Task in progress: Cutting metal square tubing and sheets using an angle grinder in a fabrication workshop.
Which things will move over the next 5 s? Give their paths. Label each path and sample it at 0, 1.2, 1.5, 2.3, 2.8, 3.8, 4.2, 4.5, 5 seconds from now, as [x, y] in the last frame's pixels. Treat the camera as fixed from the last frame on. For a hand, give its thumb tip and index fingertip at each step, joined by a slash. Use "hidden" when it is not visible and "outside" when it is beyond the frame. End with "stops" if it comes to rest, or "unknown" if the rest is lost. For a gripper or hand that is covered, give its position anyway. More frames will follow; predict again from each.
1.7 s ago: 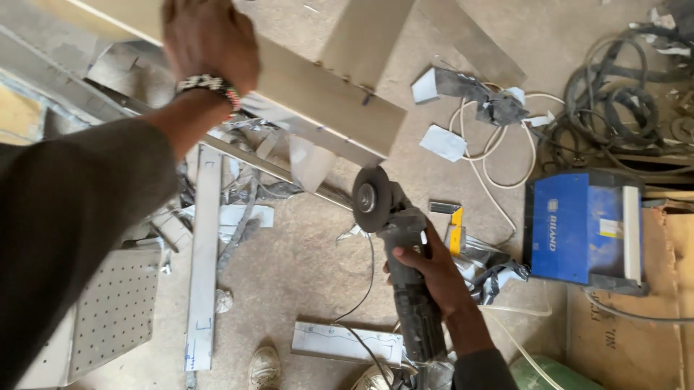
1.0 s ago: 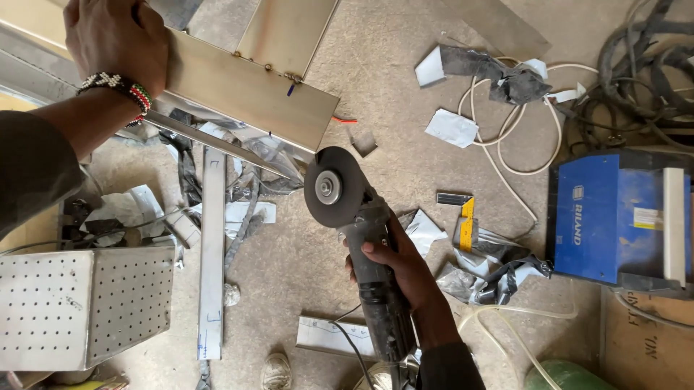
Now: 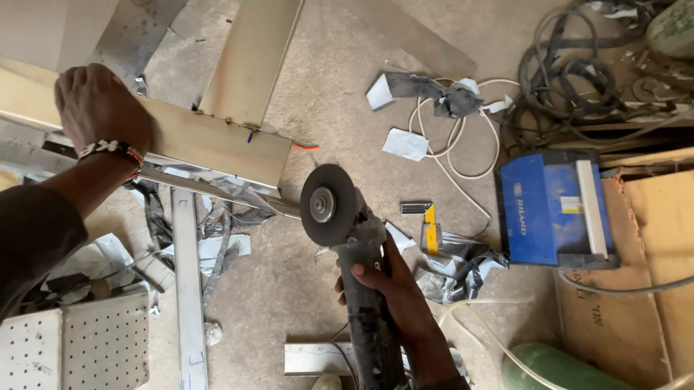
angle grinder: [360, 271] [364, 201] [372, 210] [384, 180] [398, 190] [382, 208] stops
left hand: [106, 84]/[118, 94] [130, 68]/[135, 88] [132, 78]/[139, 94] [132, 80]/[139, 94] [132, 84]/[137, 96] [132, 85]/[139, 98] [129, 85]/[133, 107] [128, 81]/[131, 98] [126, 81]/[130, 97]
right hand: [354, 270]/[355, 234] [357, 200]/[353, 181] [364, 216]/[366, 168] [370, 184]/[361, 135] [393, 196]/[382, 152] [377, 223]/[354, 172] [375, 227]/[353, 171] [371, 222]/[348, 166] [370, 224]/[347, 170]

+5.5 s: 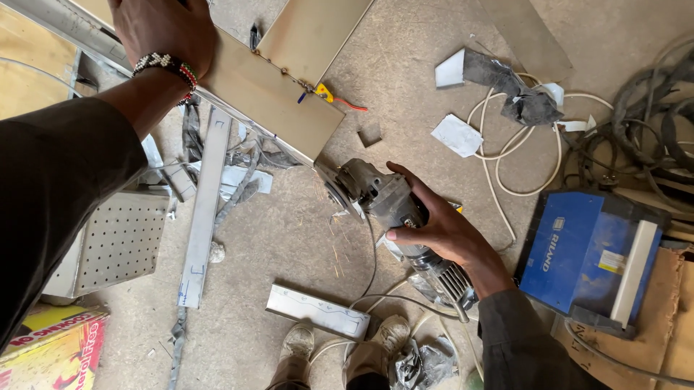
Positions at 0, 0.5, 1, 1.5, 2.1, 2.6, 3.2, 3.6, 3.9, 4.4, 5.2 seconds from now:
angle grinder: [401, 219] [401, 220] [405, 215] [413, 237] [406, 226] [403, 243] [410, 239] stops
left hand: outside/[179, 16] outside/[176, 19] outside/[181, 7] outside/[190, 17] outside/[186, 20] outside/[187, 17] [181, 5]/[181, 26] stops
right hand: [387, 234]/[387, 165] [390, 237]/[388, 169] [393, 233]/[389, 160] [418, 234]/[402, 191] [408, 222]/[392, 191] [404, 238]/[384, 199] [416, 229]/[392, 204] [411, 229]/[387, 210] [420, 222]/[397, 209] [414, 227]/[389, 215] [418, 223]/[392, 212]

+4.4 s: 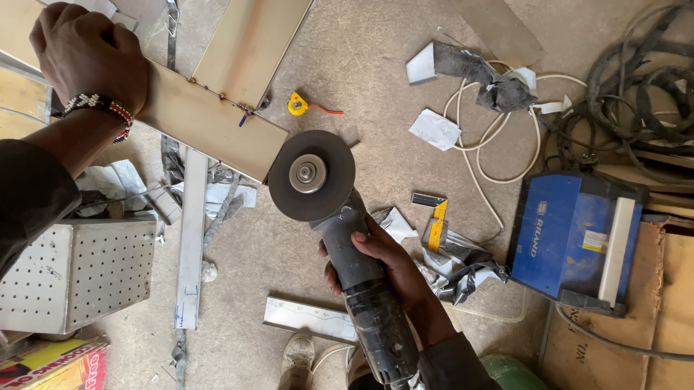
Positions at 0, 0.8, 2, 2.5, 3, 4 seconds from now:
angle grinder: [350, 247] [352, 246] outside outside outside outside
right hand: [354, 236]/[335, 225] [357, 231]/[336, 222] outside outside outside outside

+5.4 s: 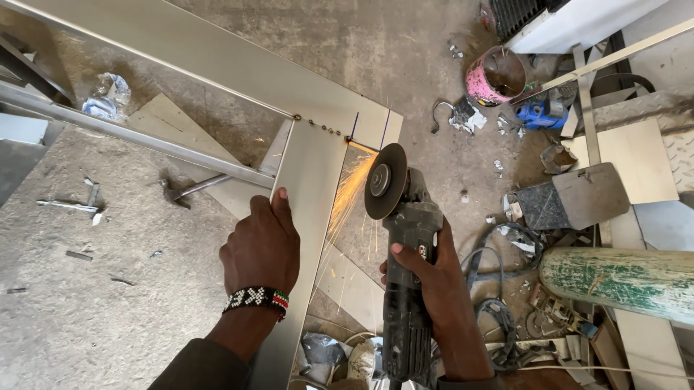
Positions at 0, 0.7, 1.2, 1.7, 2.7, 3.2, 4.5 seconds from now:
angle grinder: [408, 255] [416, 244] [401, 252] [405, 252] [410, 265] [406, 255] [402, 253]
right hand: [395, 246]/[410, 220] [403, 236]/[415, 208] [387, 247]/[403, 217] [392, 244]/[407, 219] [400, 258]/[418, 222] [398, 249]/[413, 217] [393, 247]/[403, 219]

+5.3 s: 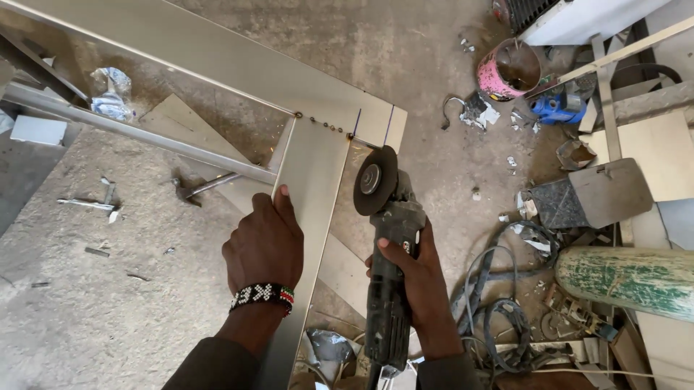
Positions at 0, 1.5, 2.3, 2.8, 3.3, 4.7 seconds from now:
angle grinder: [391, 251] [412, 241] [414, 230] [409, 230] [412, 224] [411, 213]
right hand: [381, 242]/[399, 207] [400, 229]/[416, 205] [396, 218]/[410, 199] [396, 217]/[414, 192] [395, 212]/[408, 192] [393, 205]/[411, 187]

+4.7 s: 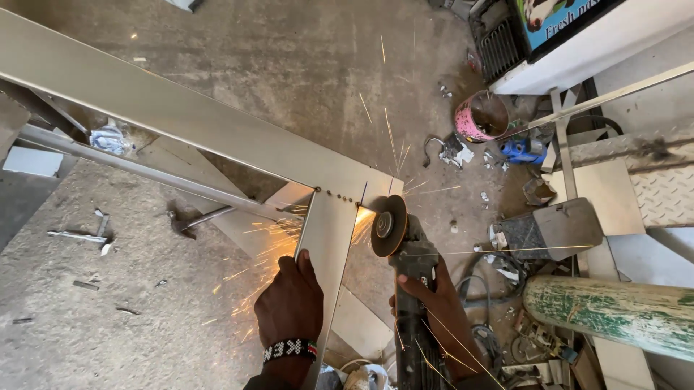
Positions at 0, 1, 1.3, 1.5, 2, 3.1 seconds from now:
angle grinder: [413, 284] [416, 276] [419, 270] [420, 269] [420, 267] [423, 260]
right hand: [401, 279]/[412, 260] [404, 269]/[414, 244] [409, 263]/[421, 236] [409, 262]/[420, 233] [412, 257]/[425, 227] [412, 249]/[424, 223]

